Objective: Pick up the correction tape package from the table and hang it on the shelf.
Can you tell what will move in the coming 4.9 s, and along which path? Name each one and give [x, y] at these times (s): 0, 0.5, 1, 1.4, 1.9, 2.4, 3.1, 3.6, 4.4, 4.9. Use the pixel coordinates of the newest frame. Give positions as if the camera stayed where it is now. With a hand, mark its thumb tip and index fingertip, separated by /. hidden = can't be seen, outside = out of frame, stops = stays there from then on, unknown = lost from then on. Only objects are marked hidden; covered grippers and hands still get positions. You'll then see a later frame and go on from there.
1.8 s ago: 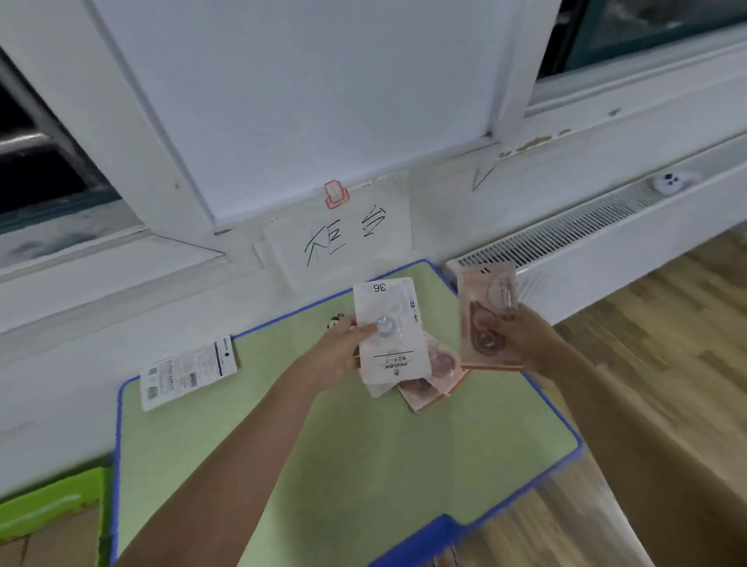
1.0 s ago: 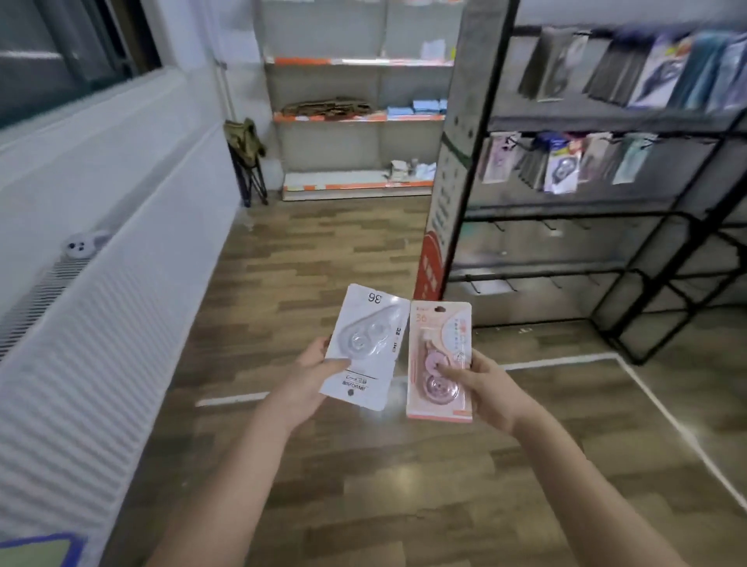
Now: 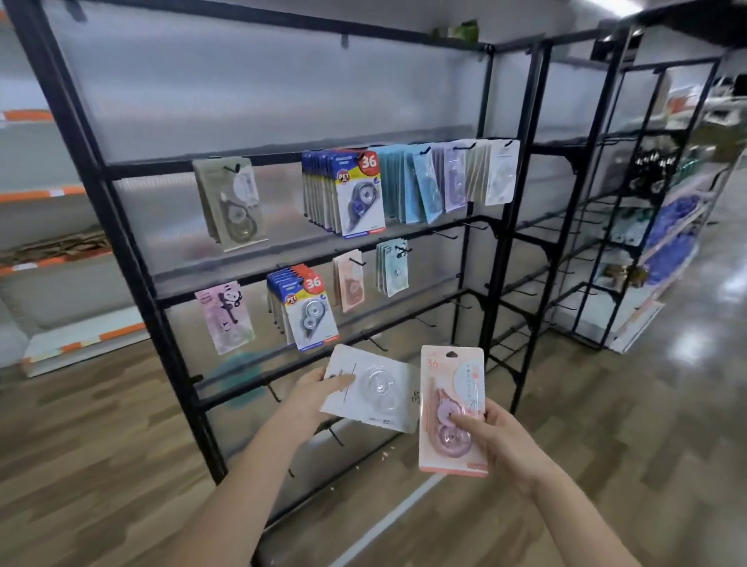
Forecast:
white correction tape package: [373, 388] [378, 333] [351, 331] [355, 330] [426, 299] [515, 211] [515, 170] [503, 175] stops
pink correction tape package: [453, 409] [417, 313] [374, 290] [360, 285] [353, 277] stops
left hand: [354, 384]/[355, 374] [375, 331]/[367, 325] [339, 308]/[336, 308] [346, 306]/[343, 308] [423, 279]/[422, 280] [511, 195]/[514, 196] [510, 150]/[509, 150] [502, 154]/[492, 165] [461, 290]/[441, 286] outside
right hand: [450, 421]/[443, 405] [422, 315]/[417, 313] [374, 286]/[372, 288] [359, 283]/[361, 290] [449, 290]/[446, 284] [535, 227]/[527, 216] [538, 218]/[528, 207] [539, 210]/[530, 202] [463, 282]/[446, 278] outside

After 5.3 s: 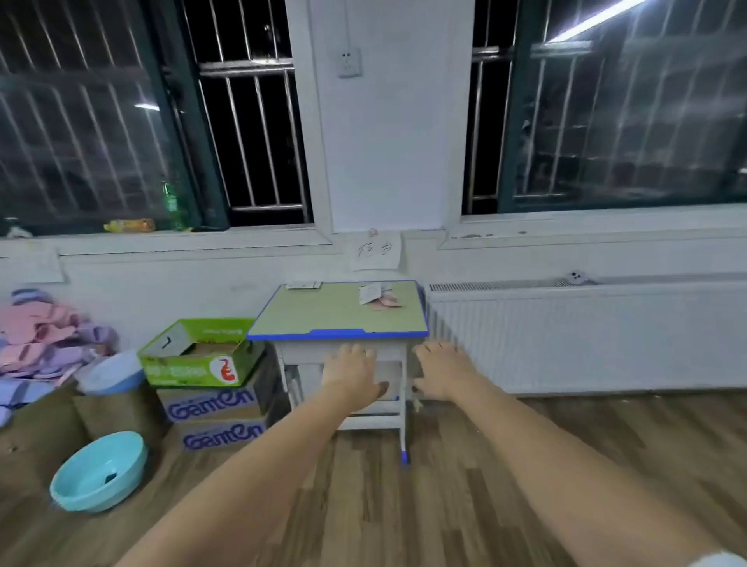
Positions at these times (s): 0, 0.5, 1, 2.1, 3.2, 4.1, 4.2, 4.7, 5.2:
white correction tape package: [371, 292] [371, 292] [371, 292] [355, 277] [551, 424] hidden hidden hidden hidden
pink correction tape package: [389, 300] [389, 300] [389, 300] [385, 290] [564, 485] hidden hidden hidden hidden
left hand: [386, 379]/[370, 350] [342, 296]/[331, 289] [353, 287]/[344, 291] [360, 269]/[362, 276] [523, 388]/[565, 398] unknown
right hand: [414, 375]/[417, 346] [371, 297]/[375, 285] [381, 290]/[388, 293] [377, 283]/[388, 284] [533, 456]/[558, 465] unknown

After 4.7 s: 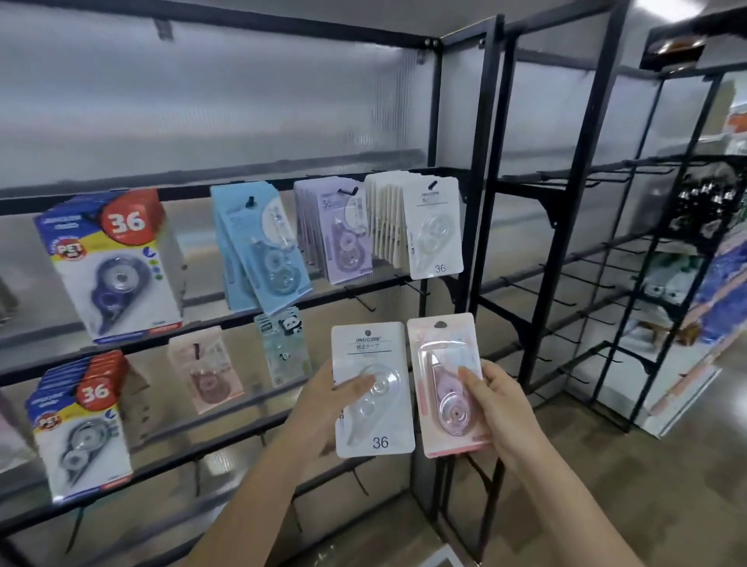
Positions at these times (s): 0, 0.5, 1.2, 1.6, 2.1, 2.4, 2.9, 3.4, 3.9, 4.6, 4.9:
white correction tape package: [372, 389] [421, 277] [445, 224] [438, 227] [432, 228] stops
pink correction tape package: [449, 383] [486, 311] [513, 289] [513, 298] [511, 307] [510, 300] [435, 320] [271, 403] [228, 394] [220, 393] [216, 382]
left hand: [377, 380]/[376, 360] [430, 264]/[420, 252] [449, 206]/[444, 204] [445, 207]/[427, 209] [441, 211]/[418, 221] [445, 217]/[411, 217] [359, 313]/[334, 304] [175, 441]/[150, 431] [152, 479]/[137, 471] [142, 469]/[137, 455] [149, 473]/[145, 462]
right hand: [459, 370]/[449, 368] [496, 297]/[488, 296] [524, 278]/[514, 277] [523, 285]/[512, 285] [521, 294]/[510, 295] [522, 288]/[511, 285] [446, 306]/[437, 303] [283, 390]/[274, 386] [234, 380]/[231, 380] [226, 381]/[222, 378] [219, 368]/[217, 372]

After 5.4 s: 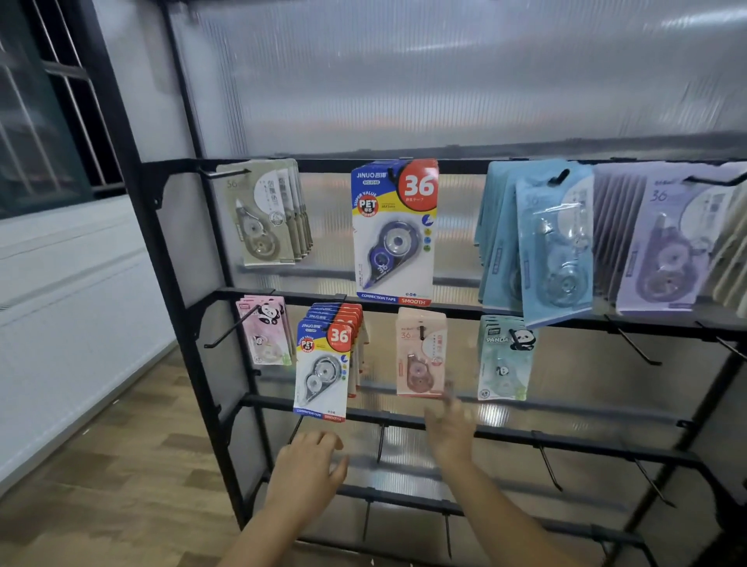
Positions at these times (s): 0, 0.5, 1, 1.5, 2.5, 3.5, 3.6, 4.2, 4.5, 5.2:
left hand: [351, 447]/[349, 434] [391, 449]/[376, 424] [224, 529]/[191, 499] unknown
right hand: [426, 403]/[438, 395] [450, 484]/[440, 458] [277, 516]/[273, 481] outside unknown

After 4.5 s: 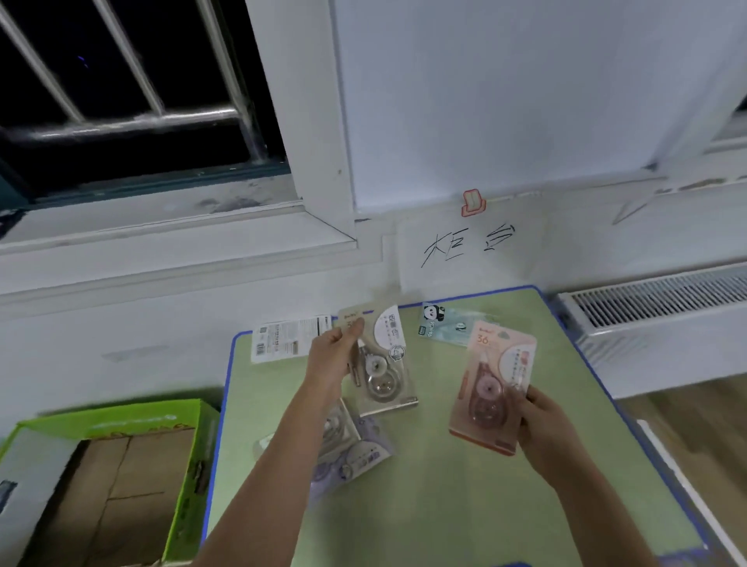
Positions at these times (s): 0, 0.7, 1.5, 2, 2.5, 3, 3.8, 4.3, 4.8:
gray-beige correction tape package: [378, 360] outside hidden hidden hidden hidden hidden hidden hidden
pink correction tape package: [494, 388] outside hidden hidden hidden hidden hidden hidden hidden
left hand: [364, 322]/[368, 335] outside unknown
right hand: [501, 387]/[490, 381] outside unknown

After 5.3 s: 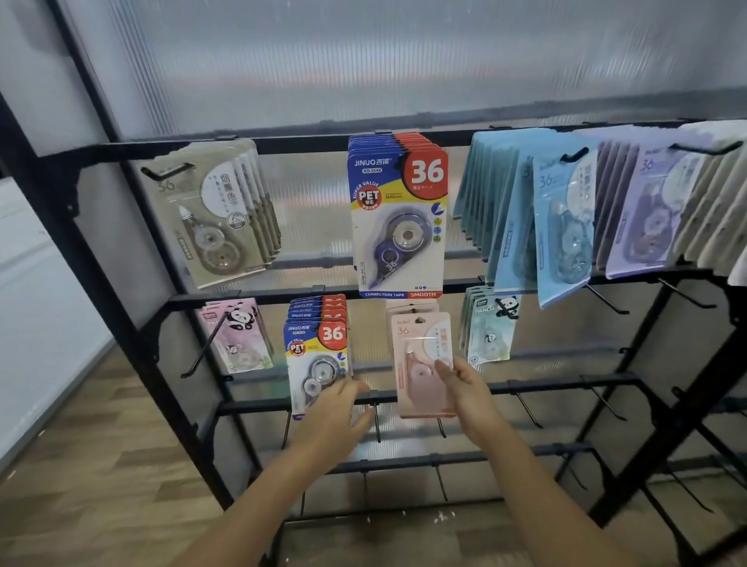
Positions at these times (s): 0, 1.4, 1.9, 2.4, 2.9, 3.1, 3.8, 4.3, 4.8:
left hand: [375, 398]/[374, 376] outside unknown
right hand: [435, 365]/[426, 360] outside unknown

